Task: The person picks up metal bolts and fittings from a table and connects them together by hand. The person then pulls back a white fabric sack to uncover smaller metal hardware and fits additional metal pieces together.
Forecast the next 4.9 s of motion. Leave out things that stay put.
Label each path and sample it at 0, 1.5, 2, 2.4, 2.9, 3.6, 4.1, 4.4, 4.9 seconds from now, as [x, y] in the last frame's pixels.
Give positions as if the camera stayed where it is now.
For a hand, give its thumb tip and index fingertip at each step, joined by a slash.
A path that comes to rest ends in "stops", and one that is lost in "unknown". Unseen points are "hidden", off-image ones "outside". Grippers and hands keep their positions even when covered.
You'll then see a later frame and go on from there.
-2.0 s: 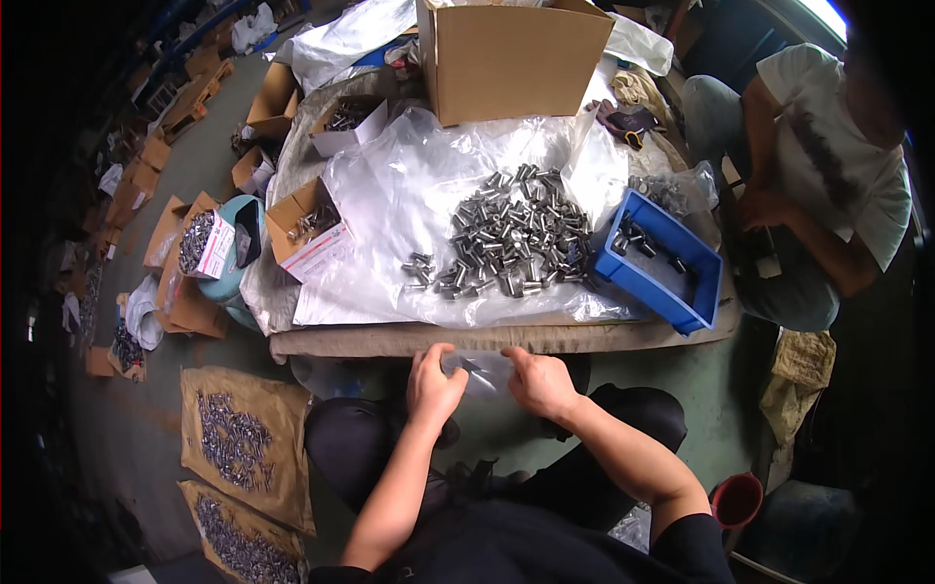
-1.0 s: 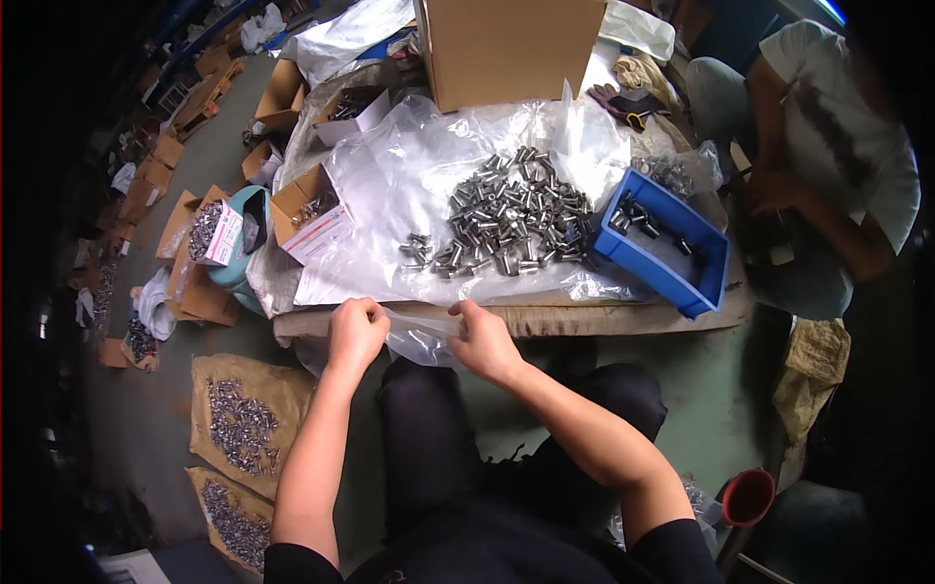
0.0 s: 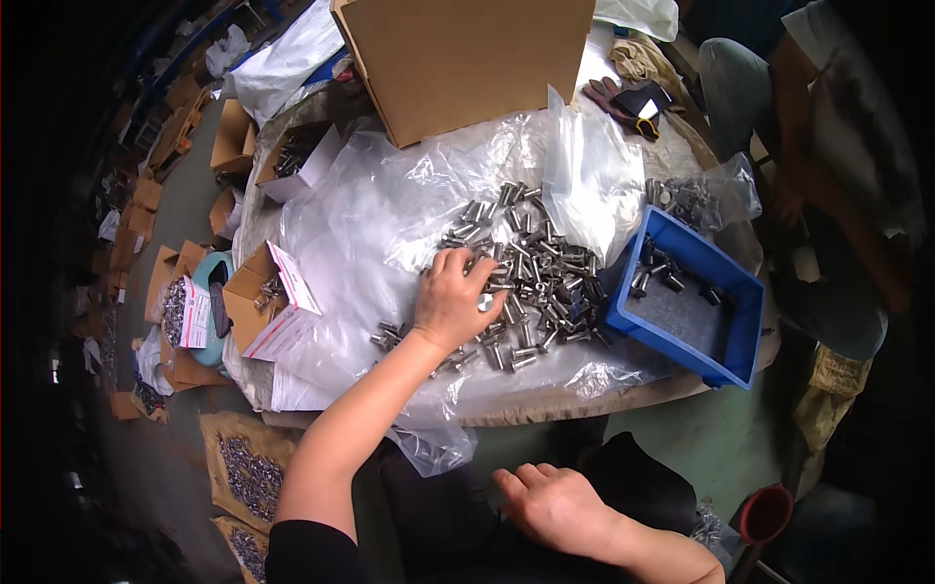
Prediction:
handful of steel bolts: [482, 292] [412, 319] [458, 466] [447, 508] [464, 521] [471, 497] [463, 514] stops
left hand: [501, 293]/[492, 267] [408, 277]/[427, 282] [466, 428]/[489, 430] [463, 500]/[466, 483] [464, 514]/[474, 501] [471, 500]/[474, 474] [429, 469]/[462, 459] [419, 466]/[449, 487] [419, 465]/[461, 478]
right hand: [516, 501]/[511, 478] [515, 459]/[516, 426] [493, 443]/[484, 430] [497, 497]/[493, 482] [487, 518]/[490, 504] [494, 486]/[489, 469] [467, 526]/[471, 502] [493, 474]/[480, 497] [501, 470]/[490, 488]

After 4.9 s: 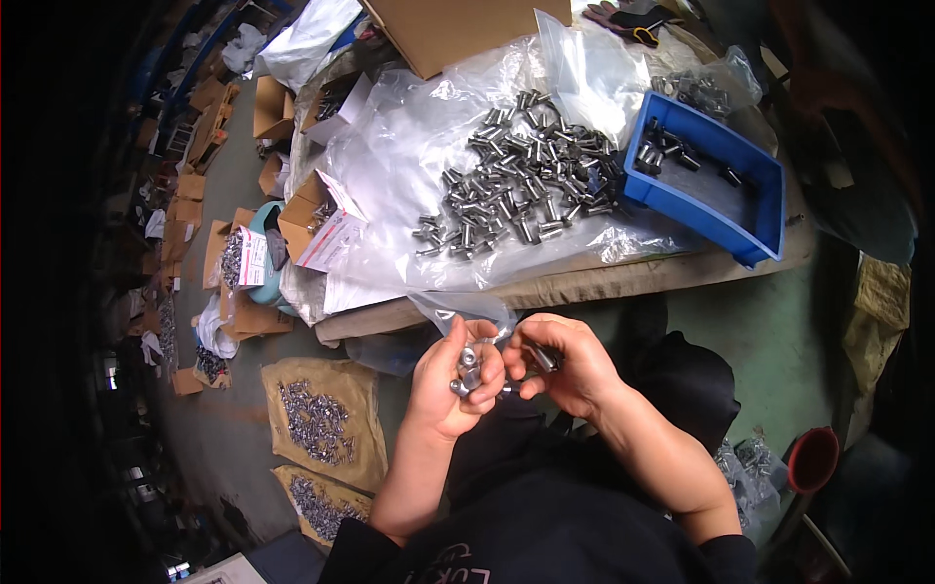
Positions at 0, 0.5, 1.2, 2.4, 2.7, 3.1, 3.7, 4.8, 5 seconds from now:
handful of steel bolts: [486, 366] [499, 364] [519, 367] [513, 362] [529, 356] [520, 371] [542, 354] stops
left hand: [448, 318]/[488, 330] [460, 313]/[502, 325] [488, 329]/[522, 354] [504, 371]/[498, 339] [480, 381]/[494, 349] [487, 375]/[489, 341] [454, 352]/[456, 312] [440, 335]/[482, 333] [406, 337]/[464, 311]
right hand: [527, 319]/[517, 340] [499, 369]/[489, 342] [541, 317]/[535, 322] [508, 374]/[506, 354] [527, 362]/[525, 350] [499, 384]/[492, 358] [536, 342]/[523, 336] [522, 359]/[520, 343] [528, 352]/[524, 338]

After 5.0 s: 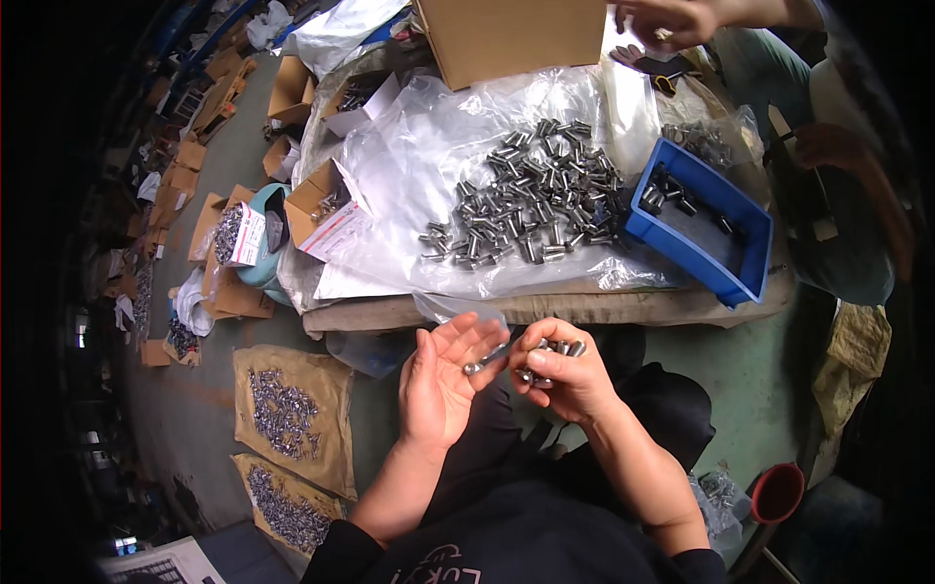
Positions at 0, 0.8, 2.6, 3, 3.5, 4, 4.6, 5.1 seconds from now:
handful of steel bolts: [538, 361] [524, 361] [492, 419] [509, 397] [493, 407] [444, 393] [447, 390] [465, 398]
single steel bolt: hidden hidden [535, 381] [551, 351] [524, 361] [481, 354] [489, 364] [493, 359]
left hand: [416, 332]/[473, 316] [521, 374]/[499, 326] [493, 386]/[501, 398] [508, 368]/[528, 365] [493, 364]/[509, 371] [460, 364]/[470, 353] [470, 379]/[474, 350] [454, 355]/[482, 351]
right hand: [532, 360]/[527, 348] [508, 367]/[508, 346] [546, 373]/[541, 369] [556, 360]/[552, 343] [536, 369]/[536, 353] [503, 367]/[495, 345] [504, 377]/[499, 350] [509, 375]/[506, 354]

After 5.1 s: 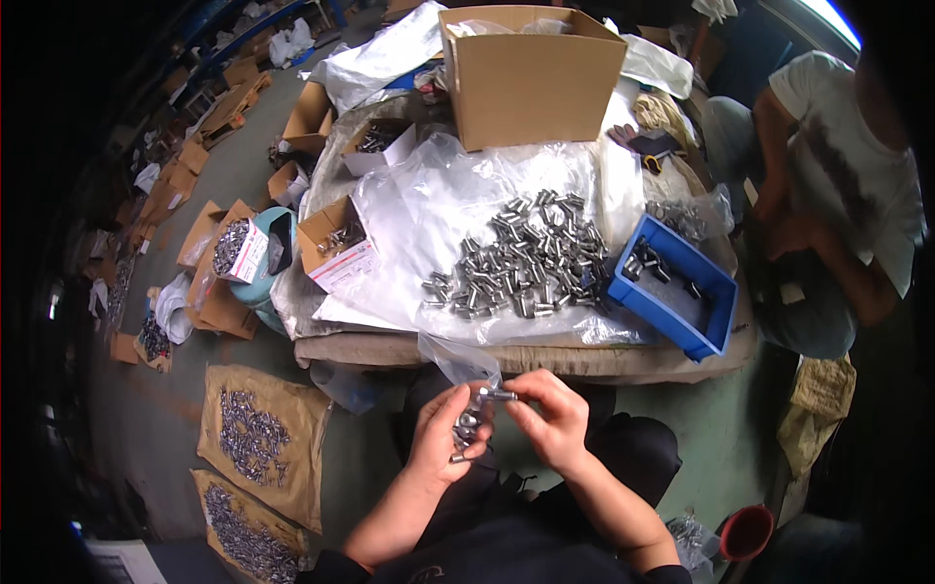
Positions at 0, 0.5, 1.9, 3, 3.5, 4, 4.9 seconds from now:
handful of steel bolts: [466, 428] [483, 456] [510, 432] [526, 378] [519, 360] [500, 338] [539, 319]
small cardboard box with pink and white label: [337, 244] [337, 244] [338, 246] [334, 451] stops
white woven sack: [351, 310] [351, 310] [351, 310] [351, 310] [393, 242] [395, 247] [416, 200]
left hand: [460, 389]/[484, 388] [482, 419]/[494, 428] [320, 272]/[327, 266] [316, 411]/[311, 409] [427, 261]/[408, 262] [436, 283]/[409, 284] [508, 226]/[501, 223]
right hand: [508, 409]/[508, 390] [503, 409]/[503, 398] [510, 407]/[493, 412] [531, 349]/[516, 348] [523, 331]/[512, 333] [495, 308]/[488, 313] [538, 286]/[531, 285]

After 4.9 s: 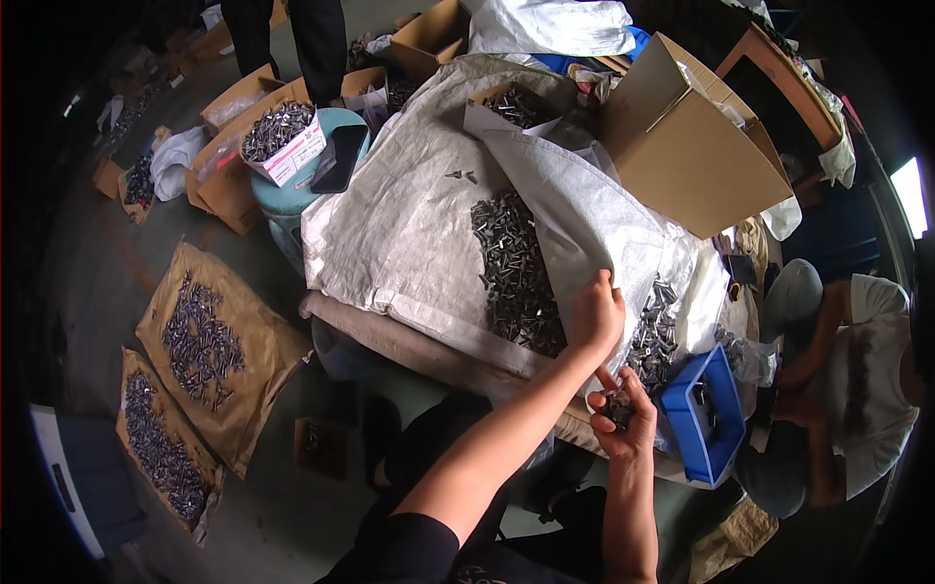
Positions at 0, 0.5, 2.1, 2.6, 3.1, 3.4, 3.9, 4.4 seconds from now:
handful of steel bolts: [618, 409] [615, 399] [603, 402] stops
white woven sack: [584, 234] [617, 231] stops
small square-headed metal pins: hidden hidden [460, 218] [425, 248] [392, 270] [393, 273] [383, 271] [364, 266]
left hand: [615, 288]/[609, 280] [530, 260]/[534, 250] [457, 217]/[470, 216] [431, 254]/[440, 246] [408, 277]/[414, 263] [410, 282]/[415, 265] [400, 278]/[406, 262] [379, 271]/[389, 258]
right hand: [634, 379]/[623, 371] [630, 369]/[624, 367] [620, 372]/[614, 368] [617, 373]/[608, 369] stops

